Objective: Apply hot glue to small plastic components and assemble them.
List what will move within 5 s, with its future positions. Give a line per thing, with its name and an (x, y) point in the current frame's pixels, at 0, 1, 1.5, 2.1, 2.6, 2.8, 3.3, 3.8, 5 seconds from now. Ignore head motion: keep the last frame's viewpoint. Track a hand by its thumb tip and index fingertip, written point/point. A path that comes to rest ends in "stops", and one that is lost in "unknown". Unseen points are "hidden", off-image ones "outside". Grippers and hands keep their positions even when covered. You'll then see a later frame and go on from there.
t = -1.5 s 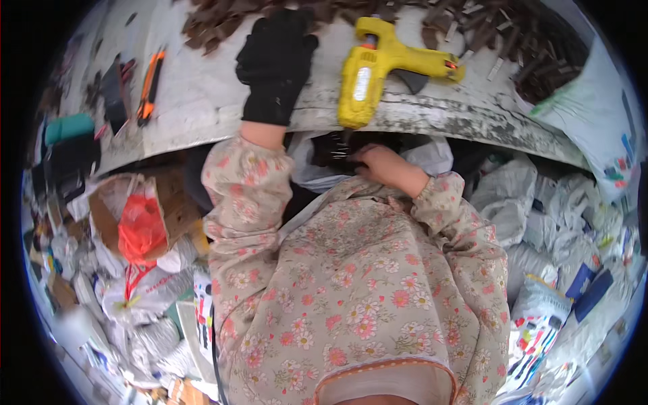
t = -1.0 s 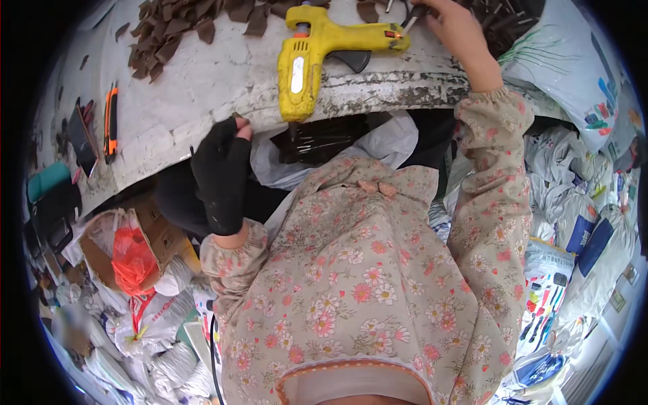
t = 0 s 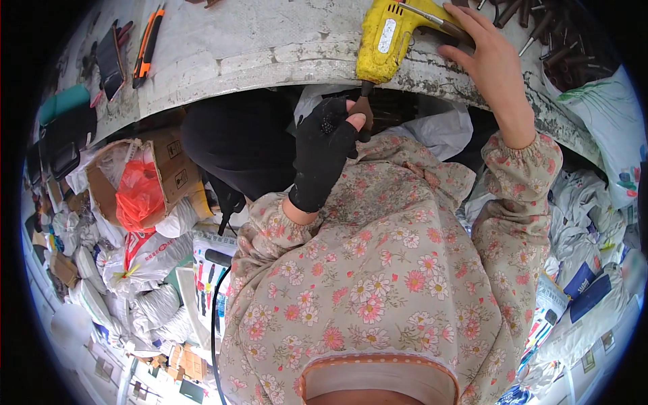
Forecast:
brown handle with metal shaft: (441, 24) (402, 168) (388, 162) (379, 120) hidden hidden hidden hidden hidden
brown handle with metal shaft: hidden hidden hidden hidden (540, 30) (537, 36) (488, 26) (443, 29) (392, 176)
brown plastic cap: (361, 114) (343, 147) (343, 144) hidden hidden hidden hidden hidden hidden
brown plastic cap: hidden hidden hidden hidden hidden (300, 33) (353, 117) (360, 112) (344, 150)
left hand: (361, 118)/(358, 107) (327, 115)/(340, 132) (332, 111)/(341, 133) (360, 140)/(357, 133) outside (299, 39)/(302, 19) (349, 123)/(345, 111) (357, 116)/(356, 108) (324, 118)/(339, 129)
right hand: (451, 52)/(455, 7) (426, 187)/(399, 163) (399, 174)/(381, 153) (380, 127)/(372, 113) (433, 118)/(417, 102) (542, 45)/(535, 24) (479, 32)/(488, 6) (446, 46)/(448, 5) (417, 184)/(393, 162)

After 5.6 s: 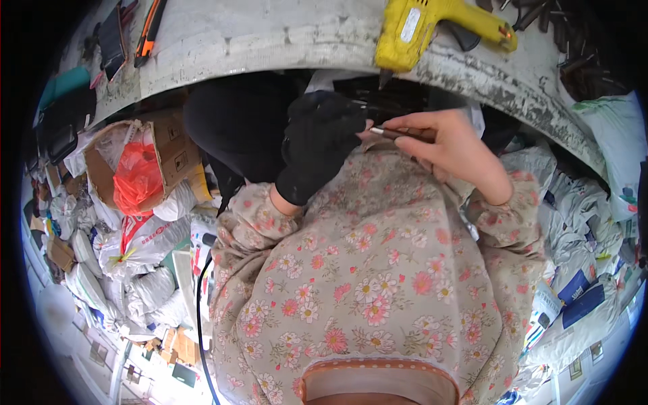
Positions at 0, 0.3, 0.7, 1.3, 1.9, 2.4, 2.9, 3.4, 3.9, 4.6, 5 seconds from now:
brown handle with metal shaft: (401, 135) (377, 109) hidden hidden hidden hidden hidden hidden hidden hidden hidden
brown handle with metal shaft: hidden hidden hidden hidden (464, 19) (462, 22) (416, 146) (417, 164) (394, 141) hidden hidden
brown plastic cap: hidden hidden hidden (352, 99) (377, 104) (373, 104) (349, 113) (361, 136) hidden hidden hidden
left hand: (362, 136)/(363, 122) (340, 96)/(335, 82) outside (345, 99)/(343, 90) (372, 108)/(369, 100) (363, 101)/(370, 104) (341, 79)/(346, 115) (348, 99)/(360, 115) (364, 133)/(361, 121) outside (358, 99)/(357, 91)
right hand: (401, 144)/(390, 127) (380, 117)/(374, 107) (428, 118)/(410, 108) outside (461, 48)/(478, 9) (466, 44)/(472, 11) (436, 166)/(417, 135) (429, 180)/(407, 154) (400, 149)/(386, 129) (499, 16)/outside unknown

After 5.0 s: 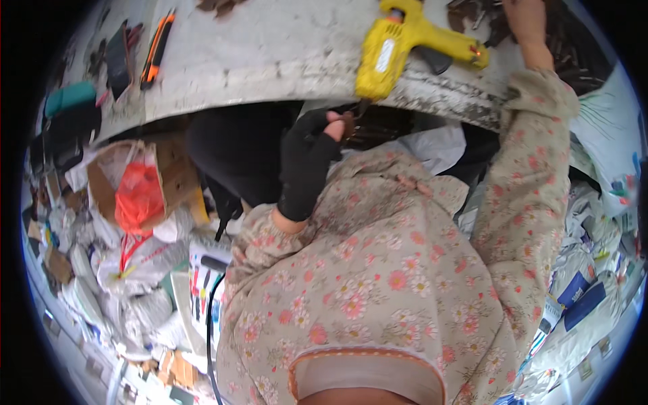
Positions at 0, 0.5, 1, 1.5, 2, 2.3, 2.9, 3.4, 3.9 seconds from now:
brown handle with metal shaft: hidden (436, 45) (438, 49) (393, 165) (388, 176) (388, 164) (367, 126) hidden hidden
brown plastic cap: (346, 125) (354, 129) (353, 128) (331, 140) (344, 158) hidden hidden hidden hidden
brown plastic cap: hidden hidden hidden hidden hidden hidden hidden (256, 15) (345, 124)
left hand: (339, 125)/(338, 118) (345, 130)/(347, 124) (344, 125)/(347, 120) (311, 109)/(324, 127) (336, 129)/(343, 138) (344, 148)/(342, 142) (269, 28)/(265, 12) (249, 25)/(243, 15) (335, 129)/(336, 119)
right hand: outside (434, 65)/(444, 25) (438, 63)/(443, 25) (411, 182)/(391, 153) (403, 190)/(379, 168) (391, 171)/(376, 151) (370, 138)/(361, 124) outside outside

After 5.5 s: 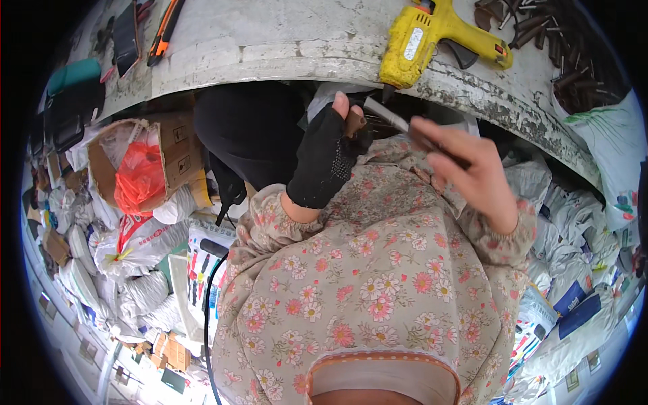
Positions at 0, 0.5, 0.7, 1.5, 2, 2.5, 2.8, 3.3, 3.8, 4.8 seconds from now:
brown handle with metal shaft: (420, 136) (417, 175) (410, 171) (376, 119) hidden hidden hidden hidden hidden hidden
brown handle with metal shaft: hidden hidden hidden hidden (501, 0) (514, 18) (522, 31) (460, 35) (432, 97) (407, 164)
brown plastic cap: (353, 124) (362, 148) (360, 146) hidden hidden hidden hidden hidden hidden hidden
brown plastic cap: hidden hidden hidden hidden outside (365, 110) (374, 118) (378, 114) (358, 119) (357, 144)
left hand: (343, 99)/(358, 111) (347, 113)/(357, 133) (346, 110)/(356, 131) outside outside (360, 117)/(355, 96) (370, 125)/(366, 113) (372, 117)/(372, 108) (345, 100)/(355, 108) (356, 122)/(358, 130)
right hand: (438, 145)/(427, 108) (433, 191)/(414, 166) (420, 186)/(403, 161) (381, 131)/(369, 118) (501, 9)/outside outside (521, 11)/outside (461, 60)/(472, 20) (447, 115)/(438, 79) (418, 176)/(400, 153)

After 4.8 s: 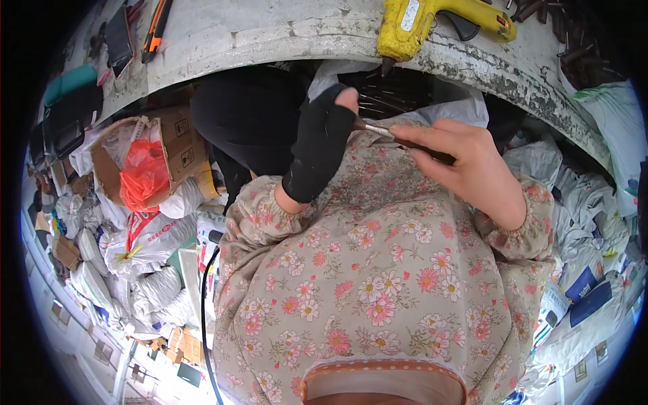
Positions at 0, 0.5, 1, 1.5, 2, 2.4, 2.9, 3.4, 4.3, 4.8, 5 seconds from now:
brown handle with metal shaft: (411, 143) (384, 106) hidden hidden hidden hidden hidden hidden hidden hidden hidden
brown handle with metal shaft: hidden hidden hidden (543, 25) (474, 23) (472, 22) (432, 96) (416, 146) (379, 100) hidden hidden
brown plastic cap: hidden hidden outside (372, 92) (377, 94) (380, 92) (353, 97) (354, 118) hidden hidden hidden
brown plastic cap: hidden hidden hidden hidden hidden hidden hidden hidden hidden outside (298, 31)
left hand: (356, 101)/(359, 109) (303, 43)/(302, 24) outside (360, 97)/(359, 86) (371, 99)/(367, 91) (373, 96)/(373, 87) (327, 71)/(345, 88) (347, 88)/(352, 95) (295, 29)/(290, 15) outside (289, 29)/(288, 23)
right hand: (423, 155)/(403, 131) (391, 117)/(384, 105) (490, 61)/(479, 51) (537, 20)/(548, 15) (469, 34)/outside (465, 35)/outside (442, 114)/(430, 72) (432, 164)/(410, 131) (385, 113)/(378, 100) (503, 35)/(493, 22) (540, 5)/outside

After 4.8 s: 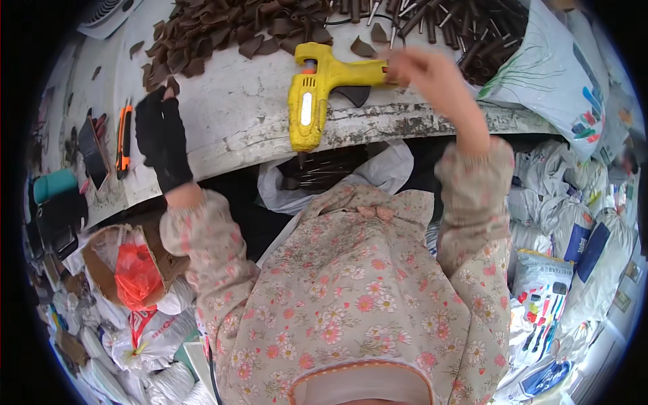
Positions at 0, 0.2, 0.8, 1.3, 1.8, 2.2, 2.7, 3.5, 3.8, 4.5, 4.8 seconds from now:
brown handle with metal shaft: hidden (416, 20) (412, 39) (355, 76) (346, 152) (342, 207) (349, 202) hidden hidden hidden hidden
brown handle with metal shaft: hidden hidden hidden hidden hidden hidden hidden hidden (444, 11) (430, 47) (364, 79)
brown plastic cap: (172, 86) (230, 144) (307, 178) (308, 175) (289, 187) (289, 198) hidden hidden hidden hidden hidden
brown plastic cap: hidden hidden hidden hidden hidden hidden hidden hidden (215, 87) (305, 181) (306, 176)
left hand: (167, 95)/(162, 92) (222, 145)/(222, 138) (302, 185)/(299, 175) (304, 178)/(306, 169) (270, 174)/(285, 177) (268, 176)/(285, 187) (305, 197)/(304, 197) (184, 56)/(171, 47) (202, 87)/(207, 72) (298, 185)/(294, 174) (302, 180)/(302, 173)
right hand: (391, 77)/(381, 69) (425, 21)/(425, 10) (401, 54)/(411, 30) (361, 94)/(354, 54) (358, 166)/(342, 140) (365, 215)/(339, 199) (354, 212)/(333, 198) (340, 196)/(329, 188) (437, 23)/(436, 8) (429, 55)/(433, 35) (356, 98)/(360, 54)

